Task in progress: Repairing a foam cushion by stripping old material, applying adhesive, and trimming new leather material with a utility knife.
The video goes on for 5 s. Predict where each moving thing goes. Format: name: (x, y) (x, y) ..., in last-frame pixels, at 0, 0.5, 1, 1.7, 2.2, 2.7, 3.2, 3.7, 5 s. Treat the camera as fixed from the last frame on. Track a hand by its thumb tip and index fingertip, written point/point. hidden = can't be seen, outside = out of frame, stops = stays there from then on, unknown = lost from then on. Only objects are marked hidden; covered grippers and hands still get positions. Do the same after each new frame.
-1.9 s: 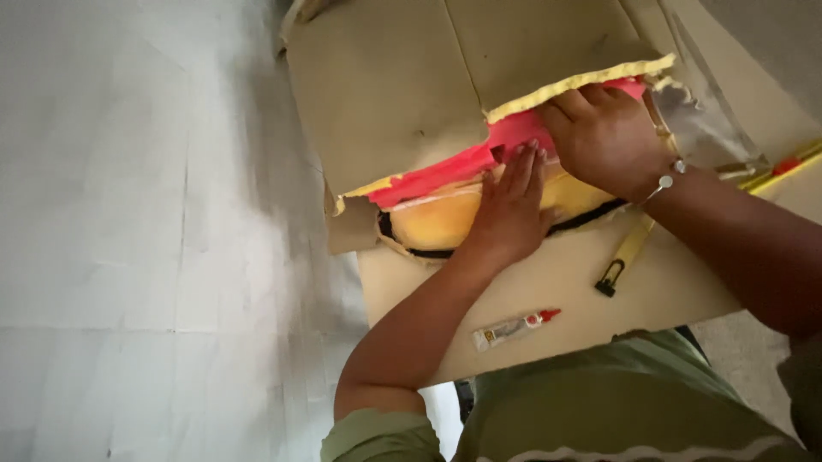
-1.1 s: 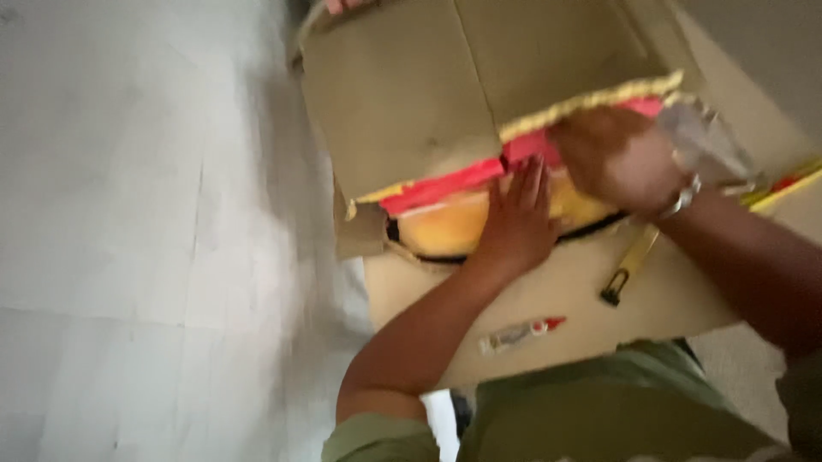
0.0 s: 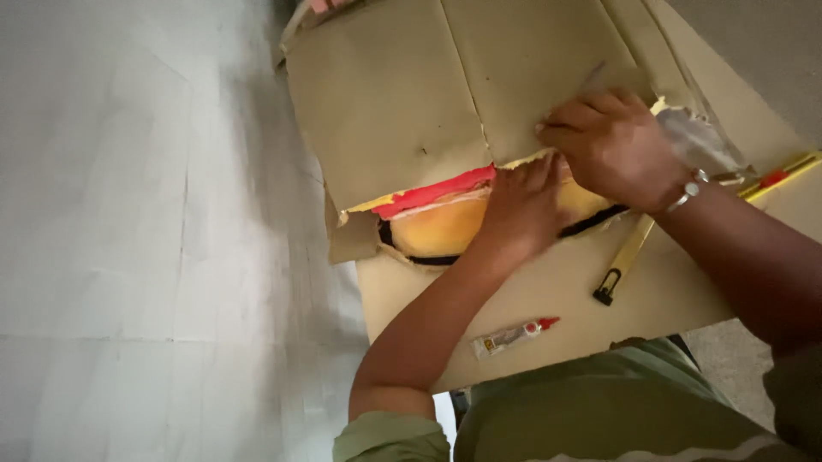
tan leather-covered foam cushion: (482, 113) (474, 125) (487, 118) (483, 114) (476, 121) (470, 122) stops
left hand: (569, 219)/(557, 168) (466, 194)/(454, 127) (443, 159)/(458, 121) (472, 164)/(467, 122) (524, 123)/(495, 69) (522, 162)/(496, 88) (516, 152)/(503, 86) (526, 173)/(508, 79) (533, 156)/(551, 118)
right hand: (561, 135)/(544, 137) (565, 129)/(561, 119) (453, 236)/(421, 213) (506, 207)/(483, 194) (550, 132)/(526, 60) (555, 156)/(522, 82) (544, 148)/(525, 83) (569, 136)/(540, 75) (540, 177)/(526, 169)

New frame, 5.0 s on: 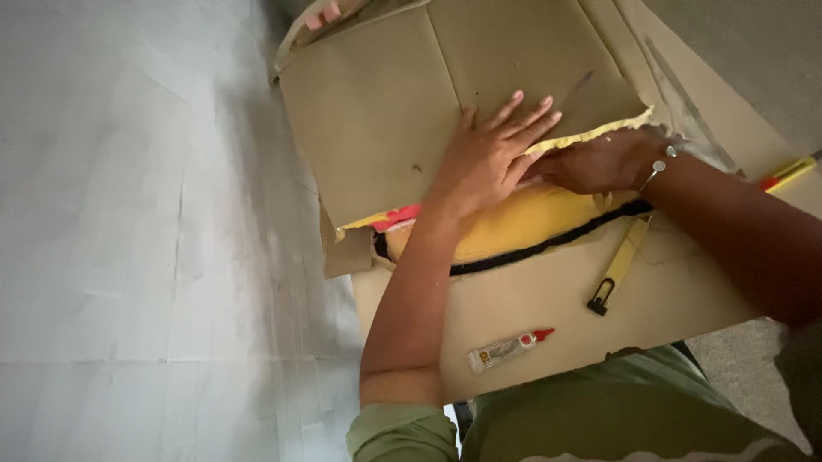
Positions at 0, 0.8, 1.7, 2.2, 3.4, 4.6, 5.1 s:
tan leather-covered foam cushion: (469, 122) (470, 126) (470, 120) (474, 121) (473, 113) (474, 111) (472, 102)
left hand: (540, 155)/(556, 115) (519, 159)/(532, 111) (525, 148)/(510, 84) (531, 158)/(502, 84) (469, 171)/(444, 116) (413, 193)/(406, 151) (456, 179)/(429, 96)
right hand: (546, 175)/(532, 168) (558, 142)/(544, 86) (598, 136)/(565, 66) (541, 155)/(507, 67) (506, 174)/(476, 98) (474, 154)/(440, 115) (469, 154)/(440, 114)

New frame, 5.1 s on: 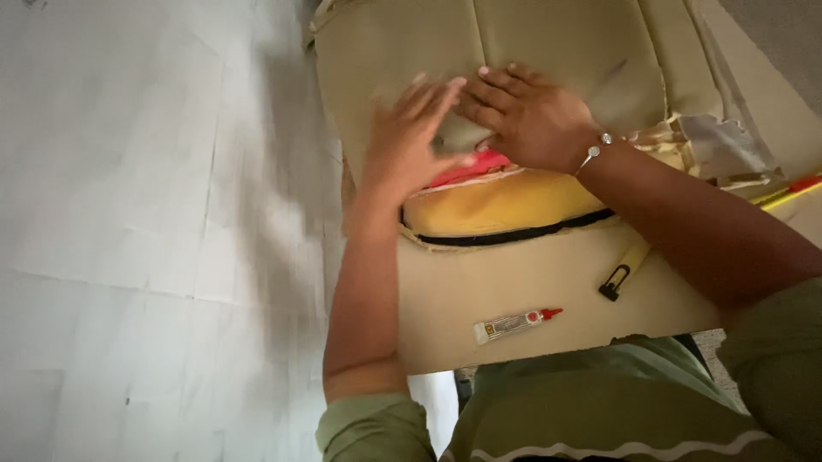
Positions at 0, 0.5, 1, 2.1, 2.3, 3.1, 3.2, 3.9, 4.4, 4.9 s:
tan leather-covered foam cushion: (495, 90) (495, 104) (493, 107) (486, 105) (483, 104) (486, 105) (486, 106) (481, 106) (482, 108) (485, 101)
left hand: (474, 165)/(454, 82) (493, 114)/(498, 63) (509, 141)/(515, 82) (520, 133)/(526, 82) (519, 129)/(525, 76) (526, 127)/(531, 75) (526, 127)/(529, 75) (525, 128)/(529, 75) (524, 130)/(528, 79) (525, 136)/(532, 83)
right hand: (487, 140)/(463, 99) (486, 154)/(493, 101) (546, 135)/(531, 68) (568, 234)/(562, 223) (571, 234)/(567, 222) (579, 223)/(567, 211) (580, 223)/(573, 215) (589, 223)/(590, 214) (596, 207)/(585, 196) (584, 135)/(577, 125)

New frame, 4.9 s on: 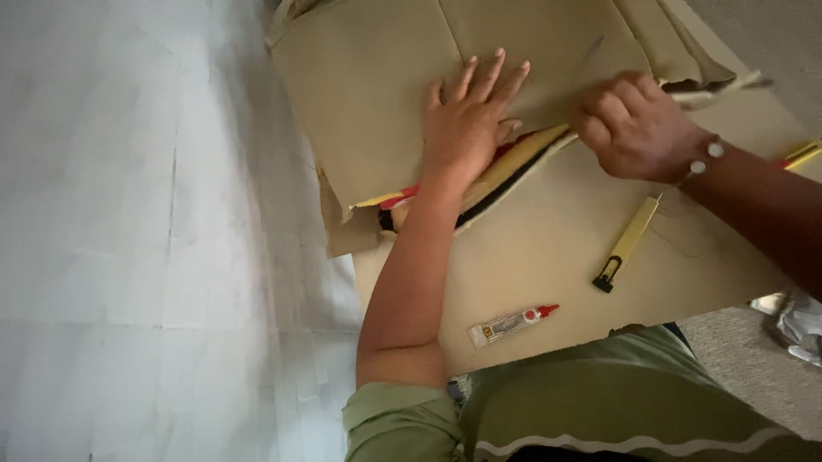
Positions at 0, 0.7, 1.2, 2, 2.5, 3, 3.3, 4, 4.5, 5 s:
tan leather-covered foam cushion: (473, 87) (472, 72) (465, 60) (461, 77) (464, 82) (462, 79) (465, 79) (467, 73) stops
left hand: (515, 123)/(522, 65) (513, 127)/(503, 119) (508, 119)/(504, 100) (533, 105)/(520, 67) (535, 110)/(523, 72) (533, 110)/(520, 76) (500, 111)/(501, 100) (455, 180)/(450, 130) (454, 155)/(442, 156) (421, 189)/(401, 176)
right hand: (583, 120)/(575, 109) (560, 92)/(560, 78) (573, 95)/(562, 80) (569, 96)/(563, 79) (615, 95)/(601, 79) (609, 84)/(600, 70) (513, 96)/(513, 56) (484, 127)/(483, 93) (480, 137)/(486, 120) (480, 122)/(484, 115)

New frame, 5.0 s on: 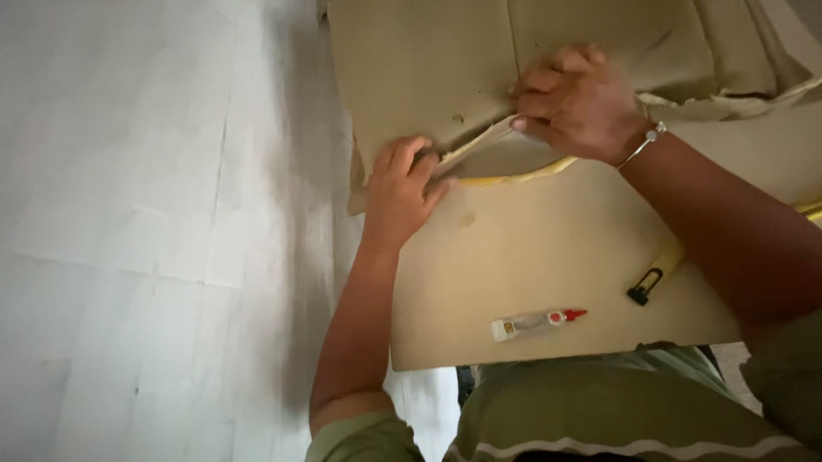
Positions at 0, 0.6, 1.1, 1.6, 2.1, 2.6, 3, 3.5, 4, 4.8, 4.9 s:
left hand: (453, 177)/(436, 161) (438, 161)/(424, 161) (415, 172)/(406, 164) (412, 171)/(409, 174) (414, 149)/(407, 146) (563, 104)/(555, 55) (553, 96)/(541, 50) (547, 98)/(533, 64) (561, 121)/(537, 104) (567, 100)/(537, 79) (565, 94)/(537, 77)
right hand: (520, 116)/(525, 110) (507, 110)/(515, 102) (508, 111)/(514, 104) (511, 112)/(515, 101) (511, 108)/(523, 105) (515, 104)/(520, 98) (529, 109)/(520, 92) (585, 116)/(587, 92) (599, 105)/(598, 95) (616, 99)/(608, 87) (614, 93)/(611, 85)

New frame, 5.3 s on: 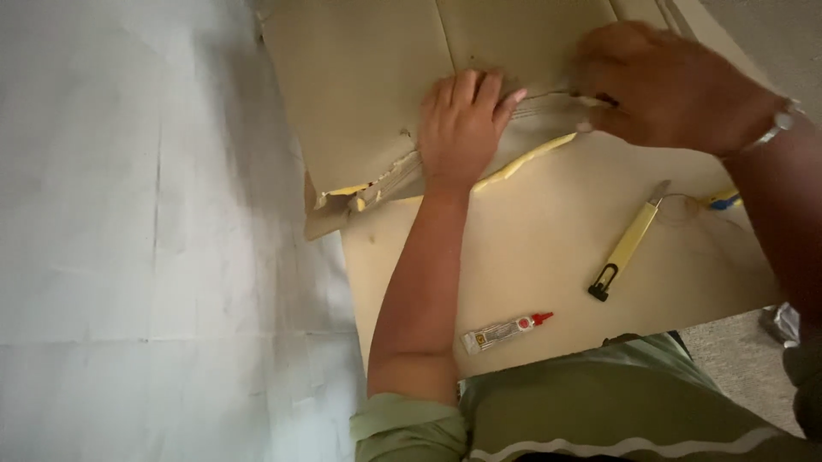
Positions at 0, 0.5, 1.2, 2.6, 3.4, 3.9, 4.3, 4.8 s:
tan leather-covered foam cushion: (457, 67) (455, 72) (452, 76) (458, 82) stops
left hand: (518, 89)/(492, 72) (514, 98)/(509, 75) (542, 109)/(539, 72) (543, 113)/(555, 81) (542, 114)/(552, 83) (543, 113)/(552, 81) (546, 117)/(559, 83) (552, 113)/(560, 77)
right hand: (598, 117)/(596, 89) (597, 87)/(588, 72) (613, 114)/(606, 89) (640, 97)/(636, 78) (607, 134)/(616, 48) (628, 121)/(624, 74) (656, 197)/(643, 174) (605, 254)/(606, 244)

